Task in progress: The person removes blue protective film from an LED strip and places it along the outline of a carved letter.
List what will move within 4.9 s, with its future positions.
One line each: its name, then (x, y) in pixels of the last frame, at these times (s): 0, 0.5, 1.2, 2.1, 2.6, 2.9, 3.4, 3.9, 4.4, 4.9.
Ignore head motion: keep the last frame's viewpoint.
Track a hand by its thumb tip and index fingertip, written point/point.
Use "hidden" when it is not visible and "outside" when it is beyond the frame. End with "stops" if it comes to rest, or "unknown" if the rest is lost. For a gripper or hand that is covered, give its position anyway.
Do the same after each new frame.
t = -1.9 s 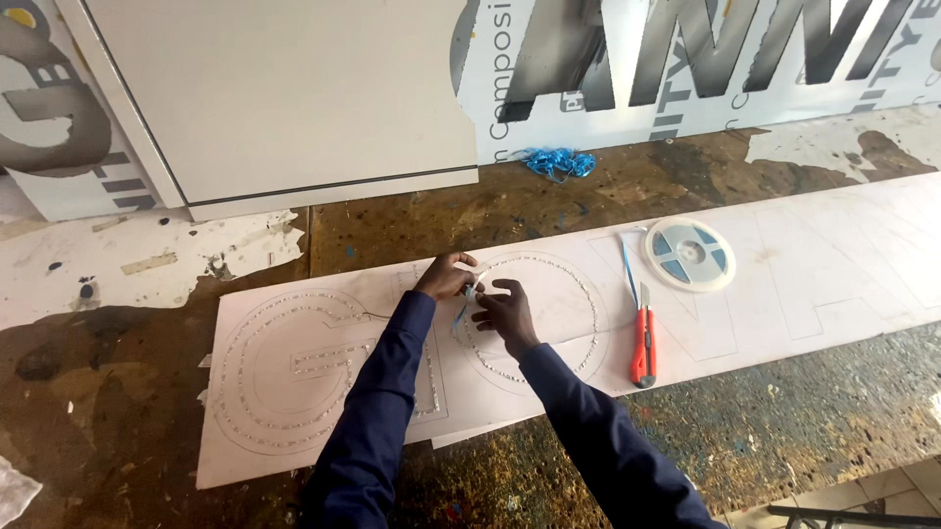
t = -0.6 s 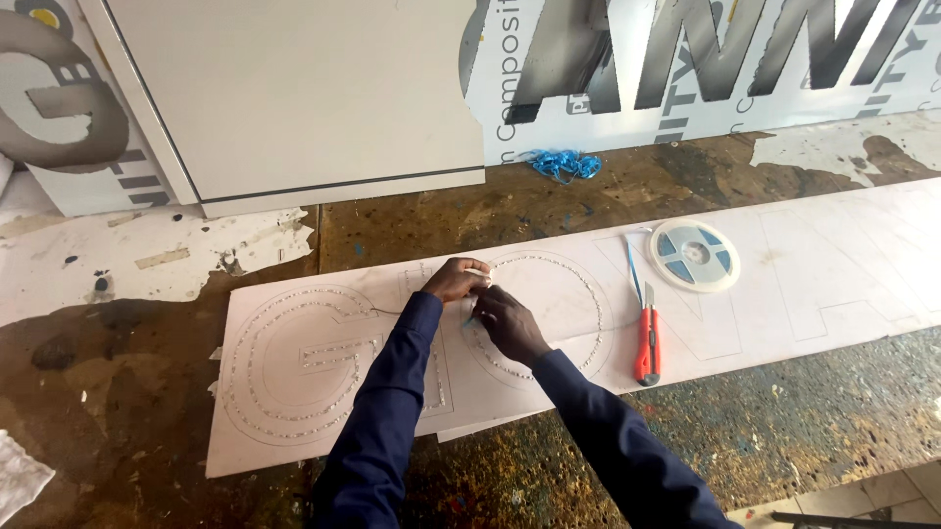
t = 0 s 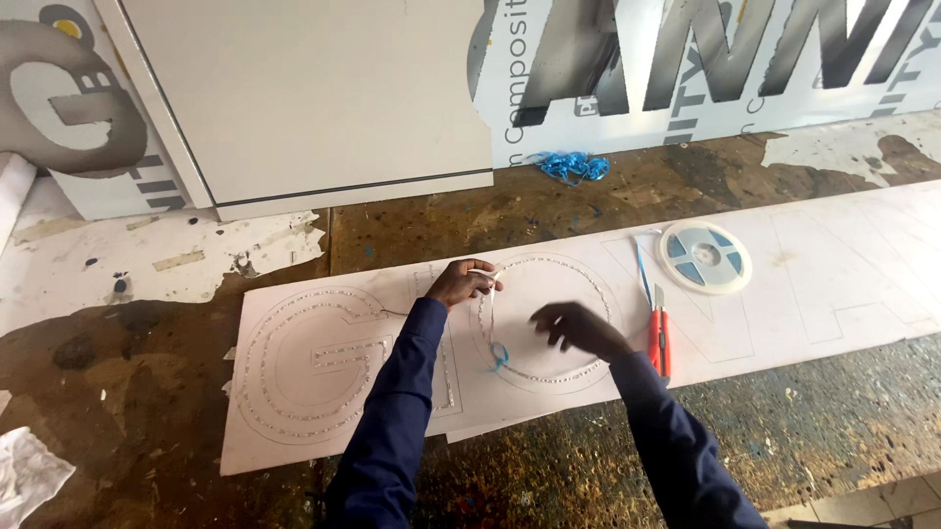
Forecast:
white LED strip with blue backing: (487, 312) (498, 295) (492, 298) (496, 298) (495, 300) (492, 298) (497, 297) (500, 298) stops
right hand: (544, 331)/(529, 320) (493, 294)/(502, 287) (491, 304)/(494, 296) (495, 323)/(497, 304) (493, 328)/(496, 305) (491, 328)/(493, 303) (495, 321)/(494, 300) (502, 314)/(498, 300) (505, 309)/(497, 299) (507, 307)/(505, 307)

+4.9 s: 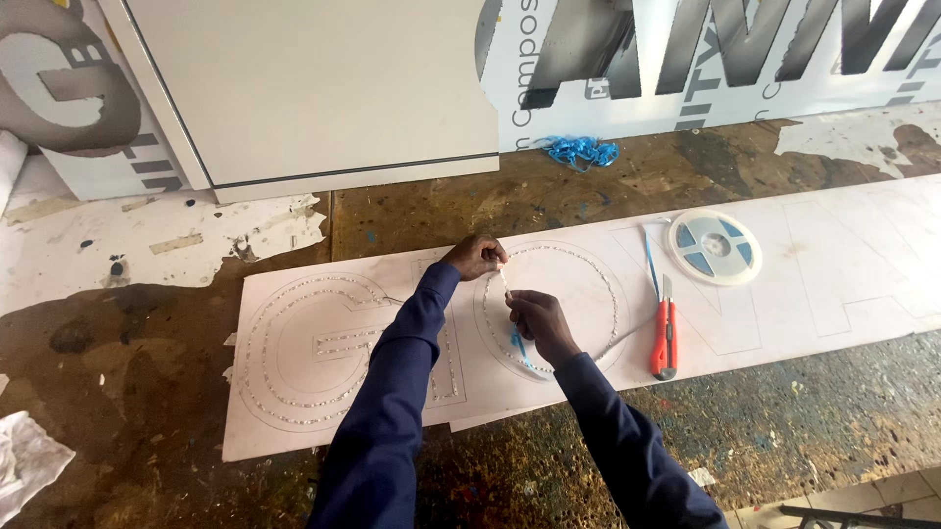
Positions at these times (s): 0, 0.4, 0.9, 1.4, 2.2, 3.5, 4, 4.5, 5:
right hand: (507, 298)/(505, 298) (496, 311)/(497, 297) (492, 309)/(494, 299) (493, 309)/(495, 299) (529, 318)/(529, 311) (503, 293)/(507, 275) (501, 299)/(503, 284) (498, 306)/(500, 288) (499, 309)/(499, 291)

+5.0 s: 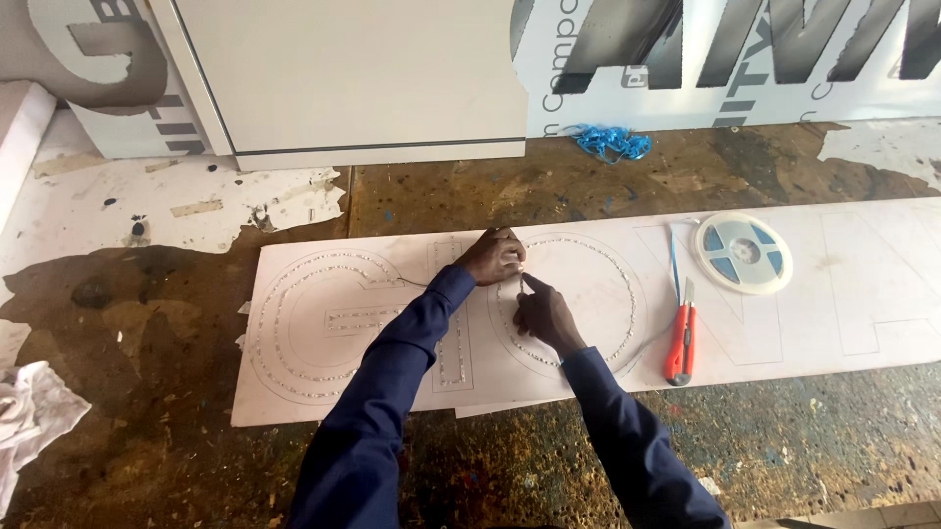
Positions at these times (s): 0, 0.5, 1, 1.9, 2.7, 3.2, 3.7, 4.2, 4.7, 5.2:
left hand: (520, 270)/(521, 261) (519, 270)/(521, 261) (521, 277)/(519, 262) (517, 282)/(516, 272) (501, 289)/(513, 280) (501, 293)/(517, 270) (503, 293)/(513, 284) (496, 291)/(515, 286) (491, 293)/(514, 289) (491, 297)/(513, 294)
right hand: (519, 296)/(520, 278) (516, 301)/(516, 285) (508, 306)/(512, 286) (513, 310)/(513, 292) (514, 312)/(510, 298) (514, 311)/(511, 298) (514, 311)/(512, 297) (513, 310)/(512, 294) (512, 310)/(511, 296) (523, 311)/(520, 299)

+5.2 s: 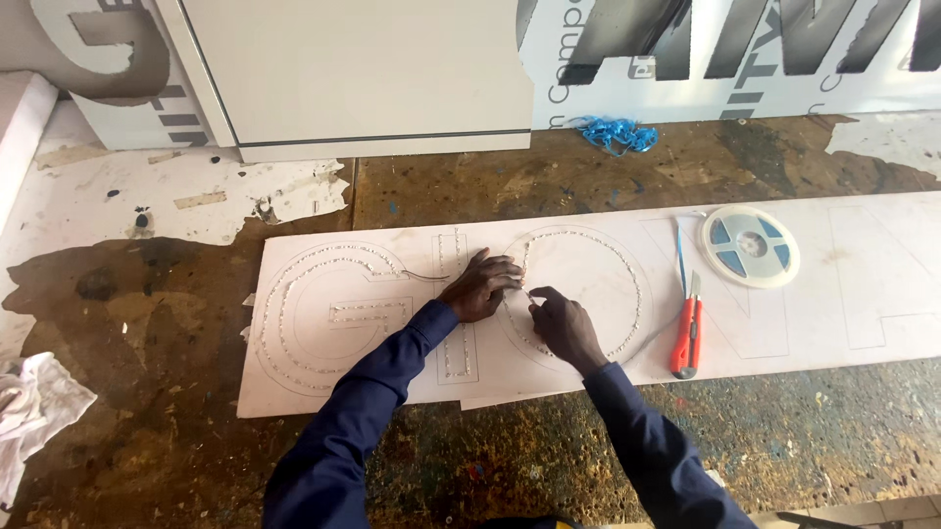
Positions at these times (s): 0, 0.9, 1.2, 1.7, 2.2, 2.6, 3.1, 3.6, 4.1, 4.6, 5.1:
left hand: (499, 292)/(521, 289) (499, 286)/(522, 286) (504, 290)/(523, 287) (504, 297)/(524, 290) (508, 292)/(523, 284) (506, 296)/(522, 293) (505, 296)/(523, 294) (504, 298)/(525, 296) (524, 280)/(533, 261) (536, 271)/(557, 239) (516, 257)/(540, 224)

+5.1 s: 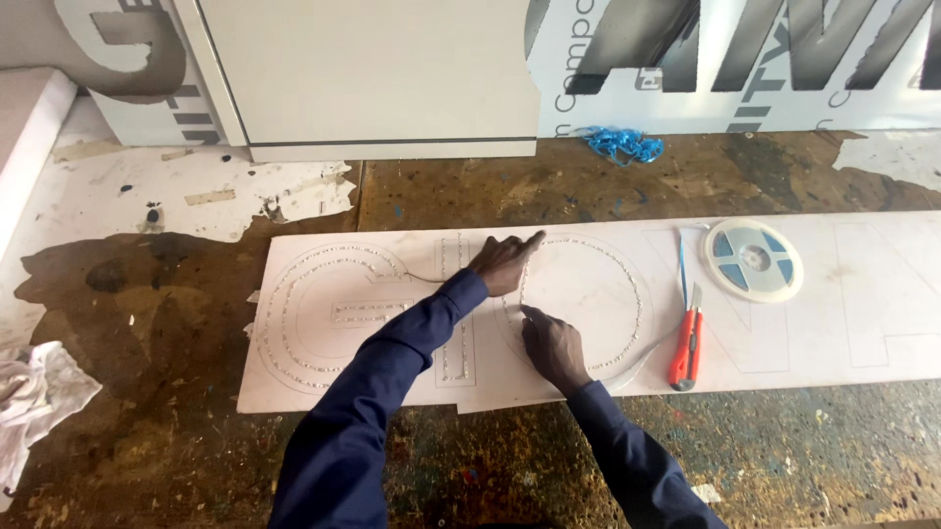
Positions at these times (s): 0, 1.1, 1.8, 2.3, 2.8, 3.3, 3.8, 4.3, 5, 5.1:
white LED strip with blue backing: (522, 298) (525, 307) (526, 304) (527, 308) (524, 307) (525, 307) (528, 315) stops
left hand: (518, 267)/(543, 235) (518, 301)/(528, 296) (506, 300)/(525, 295) (504, 300)/(524, 299) (505, 307)/(523, 308) (509, 313)/(525, 311) (503, 314)/(522, 313) (507, 319)/(524, 315) (513, 325)/(527, 317) (516, 329)/(527, 320)
right hand: (529, 324)/(521, 308) (531, 320)/(526, 303) (530, 319)/(529, 300) (534, 322)/(529, 306) (533, 325)/(522, 312) (533, 329)/(521, 315) (534, 328)/(534, 316) (538, 331)/(532, 324) (544, 340)/(531, 329) (543, 342)/(528, 329)

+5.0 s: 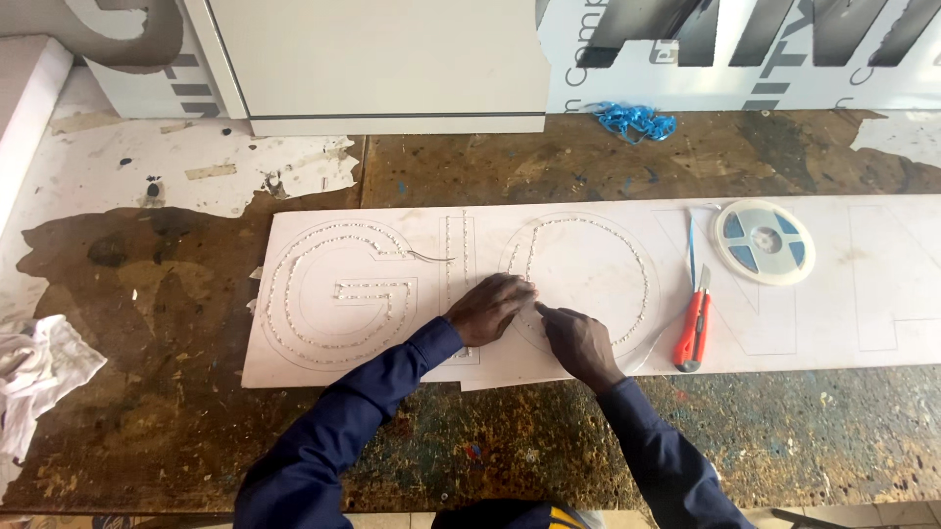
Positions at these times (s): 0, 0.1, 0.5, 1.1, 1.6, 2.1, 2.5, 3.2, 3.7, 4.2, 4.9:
white LED strip with blue backing: (535, 301) (535, 302) (535, 305) (547, 315) (549, 317) (552, 321) (556, 321) (560, 326) (561, 329) (562, 329) (575, 334)
left hand: (519, 307)/(533, 299) (521, 311)/(533, 303) (526, 319)/(532, 310) (528, 327)/(536, 314) (540, 342)/(544, 319) (541, 349)/(548, 318) (551, 354)/(549, 326) (556, 366)/(552, 320) (559, 378)/(553, 323) (560, 377)/(555, 323) (571, 376)/(566, 331)
right hand: (550, 323)/(536, 311) (548, 325)/(533, 311) (557, 331)/(539, 312) (562, 331)/(556, 309) (564, 327)/(554, 316) (562, 324)/(561, 317) (566, 324)/(566, 319) (574, 334)/(570, 332) (576, 338)/(571, 334) (573, 338)/(572, 332) (581, 336)/(580, 333)

